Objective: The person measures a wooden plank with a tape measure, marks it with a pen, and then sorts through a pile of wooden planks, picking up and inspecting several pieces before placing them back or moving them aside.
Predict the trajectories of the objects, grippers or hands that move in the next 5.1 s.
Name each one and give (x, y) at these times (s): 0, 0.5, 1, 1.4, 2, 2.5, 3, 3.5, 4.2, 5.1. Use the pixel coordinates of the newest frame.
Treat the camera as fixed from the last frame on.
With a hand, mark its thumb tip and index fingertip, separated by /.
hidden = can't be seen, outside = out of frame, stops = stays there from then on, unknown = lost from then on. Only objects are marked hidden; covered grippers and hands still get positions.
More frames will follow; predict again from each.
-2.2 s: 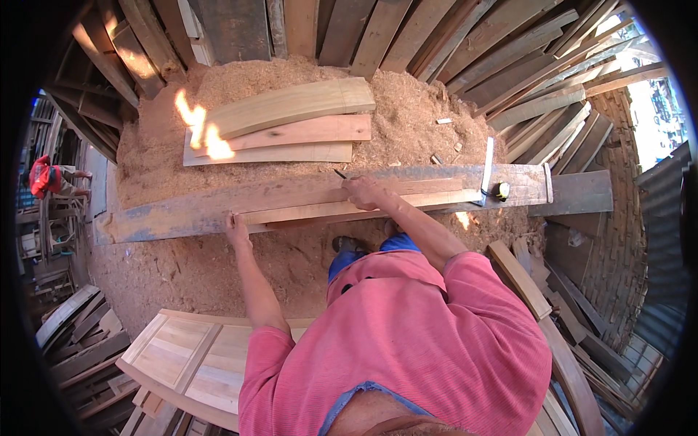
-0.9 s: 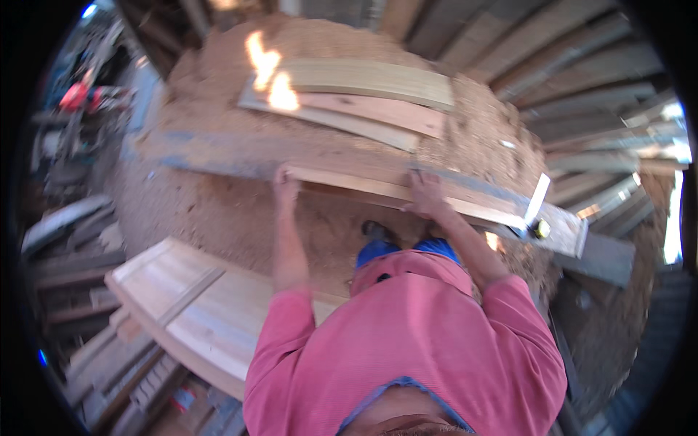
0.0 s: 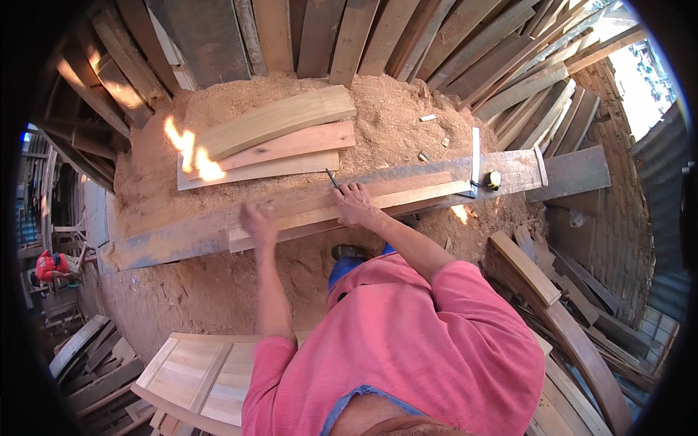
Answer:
reddish-brown wooden plank: (340, 196) (355, 197) (367, 198) (369, 198) (349, 182) (341, 186) (326, 182) (347, 184) (310, 151) (364, 154)
dark pen: (333, 180) (457, 152) (498, 179) (490, 154) (483, 146) (400, 148) (387, 151) (389, 155) (393, 167) (398, 167)
left hand: (268, 210)/(250, 199) (350, 207)/(337, 194) (366, 202)/(355, 190) (368, 204)/(356, 193) (372, 186)/(363, 169) (378, 190)/(371, 176) (363, 175)/(355, 172) (315, 198)/(330, 204) (268, 148)/(301, 126) (363, 159)/(364, 151)
right hand: (343, 218)/(334, 190) (441, 178)/(450, 158) (483, 191)/(493, 180) (478, 169)/(483, 157) (464, 157)/(470, 149) (400, 181)/(400, 159) (383, 171)/(394, 164) (386, 172)/(399, 164) (378, 177)/(390, 181) (392, 172)/(394, 181)

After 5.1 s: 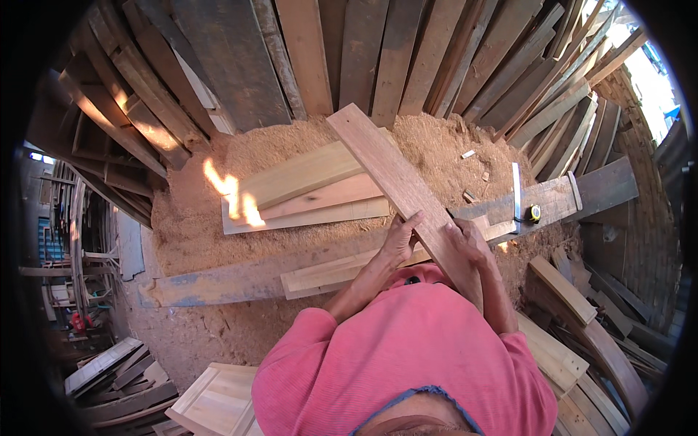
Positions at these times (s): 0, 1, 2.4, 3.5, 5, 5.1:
reddish-brown wooden plank: (420, 207) (403, 208) (377, 206) (403, 199) (326, 205) (331, 211)
dark pen: (453, 218) (463, 210) (469, 170) hidden (429, 162) (421, 159)
left hand: (421, 213)/(419, 203) (357, 185)/(379, 175) (313, 232)/(288, 208) (286, 224)/(300, 206) (284, 231)/(283, 189) (276, 245)/(276, 200)
right hand: (448, 225)/(449, 231) (447, 251)/(459, 237) (465, 209)/(467, 188) (510, 196)/(504, 185) (418, 213)/(417, 173) (420, 211)/(416, 179)

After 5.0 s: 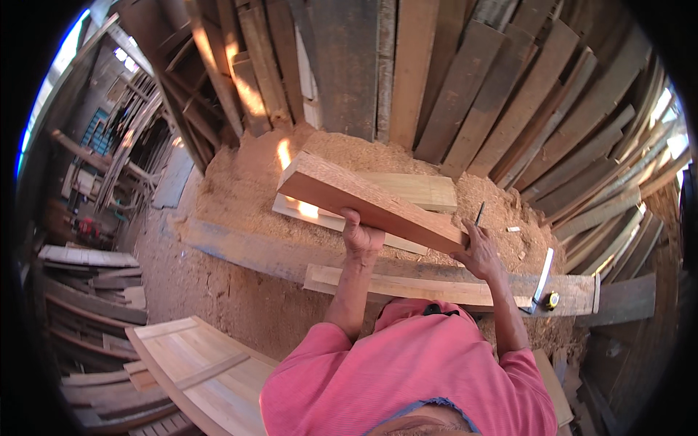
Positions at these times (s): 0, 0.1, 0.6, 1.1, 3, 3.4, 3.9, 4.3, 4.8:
reddish-brown wooden plank: (384, 214) (385, 221) (407, 257) (401, 274) (403, 287) (402, 281) (417, 285) (428, 288) (430, 296)
dark pen: (479, 215) (473, 209) (459, 231) (445, 254) (447, 272) (446, 267) (442, 262) (473, 291) (569, 284)
left hand: (344, 216)/(355, 186) (332, 223)/(345, 191) (304, 250)/(296, 241) (308, 265)/(309, 267) (314, 283)/(313, 278) (317, 278)/(316, 274) (350, 266)/(342, 253) (444, 312)/(454, 277) (436, 313)/(446, 289)
right hand: (453, 254)/(466, 220) (456, 253)/(463, 225) (454, 271)/(457, 252) (439, 288)/(444, 271) (435, 313)/(439, 280) (438, 307)/(440, 279) (421, 294)/(431, 272) (563, 388)/(483, 359) (556, 281)/(552, 281)

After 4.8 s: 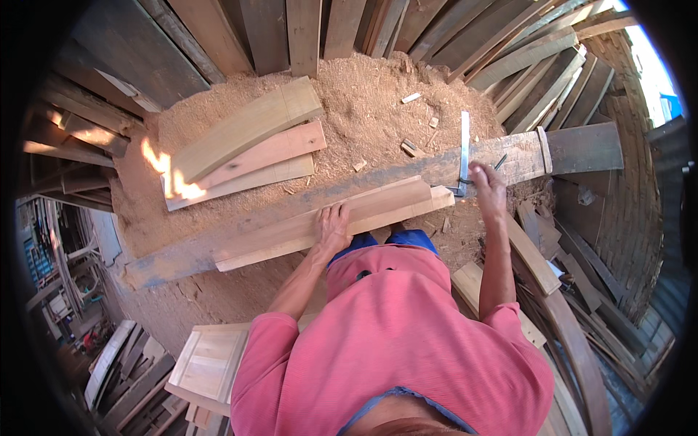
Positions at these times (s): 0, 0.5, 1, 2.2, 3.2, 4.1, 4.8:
reddish-brown wooden plank: (333, 221) (335, 229) (335, 229) (310, 219) (296, 220) (305, 218) (338, 202)
dark pen: (498, 165) (454, 174) (451, 174) (389, 164) (328, 186) (330, 183) (424, 241)
left hand: (349, 235)/(346, 207) (348, 243)/(349, 221) (348, 245)/(348, 218) (360, 226)/(358, 187) (232, 248)/(231, 245) (236, 234)/(218, 231) (324, 222)/(340, 207)
right hand: (477, 166)/(473, 163) (442, 194)/(440, 188) (438, 196)/(437, 189) (389, 210)/(383, 176) (328, 216)/(331, 201) (326, 220)/(329, 196) (396, 255)/(407, 247)

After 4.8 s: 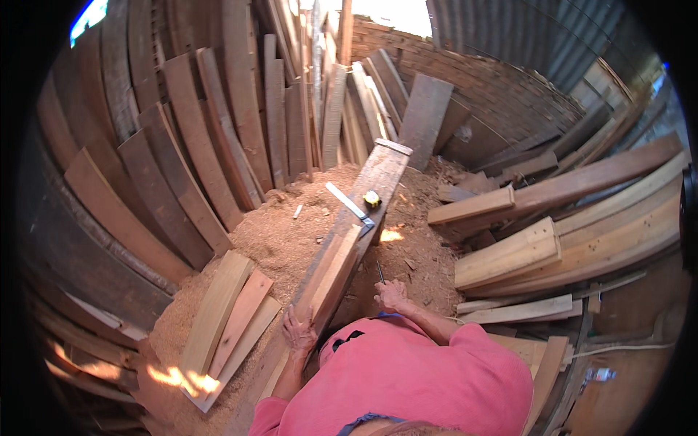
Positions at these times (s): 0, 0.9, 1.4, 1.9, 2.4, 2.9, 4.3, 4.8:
reddish-brown wooden plank: (306, 305) (305, 295) (300, 298) (292, 301) (282, 291) (321, 294) (357, 236) (349, 232)
dark pen: (382, 275) hidden hidden hidden hidden hidden (390, 276) (397, 272)
left hand: (312, 327)/(310, 306) (303, 320)/(301, 299) (302, 310)/(289, 293) (293, 309)/(279, 292) (267, 282)/(276, 289) (307, 289)/(320, 297) (331, 246)/(355, 252) (321, 250)/(351, 245)
right hand: (375, 301)/(378, 290) (379, 344)/(382, 342) (380, 344)/(381, 344) (387, 346)/(388, 348) (388, 342)/(390, 343) (374, 307)/(372, 302) (371, 271)/(359, 267) (368, 275)/(382, 258)

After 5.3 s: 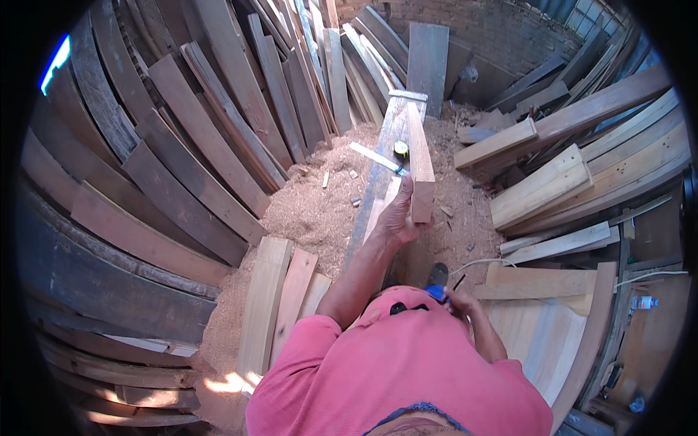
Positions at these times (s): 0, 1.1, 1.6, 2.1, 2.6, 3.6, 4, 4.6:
reddish-brown wooden plank: (420, 163) (412, 193) (438, 229) (462, 240) (476, 227) (484, 182) (475, 185) (473, 187)
dark pen: (457, 284) (450, 264) (457, 255) (469, 254) (493, 231) (555, 146) (612, 77) hidden
left hand: (400, 174)/(424, 183) (393, 212)/(414, 227) (410, 251)/(417, 254) (454, 249)/(451, 254) (474, 227)/(469, 227) (489, 187)/(486, 180) (473, 182)/(469, 175) (471, 177)/(463, 173)
right hand: (444, 288)/(443, 302) (438, 255)/(431, 259) (445, 237)/(436, 244) (458, 243)/(453, 249) (483, 219)/(482, 232) (548, 128)/(537, 132) (624, 88)/(607, 46) (504, 210)/(502, 220)

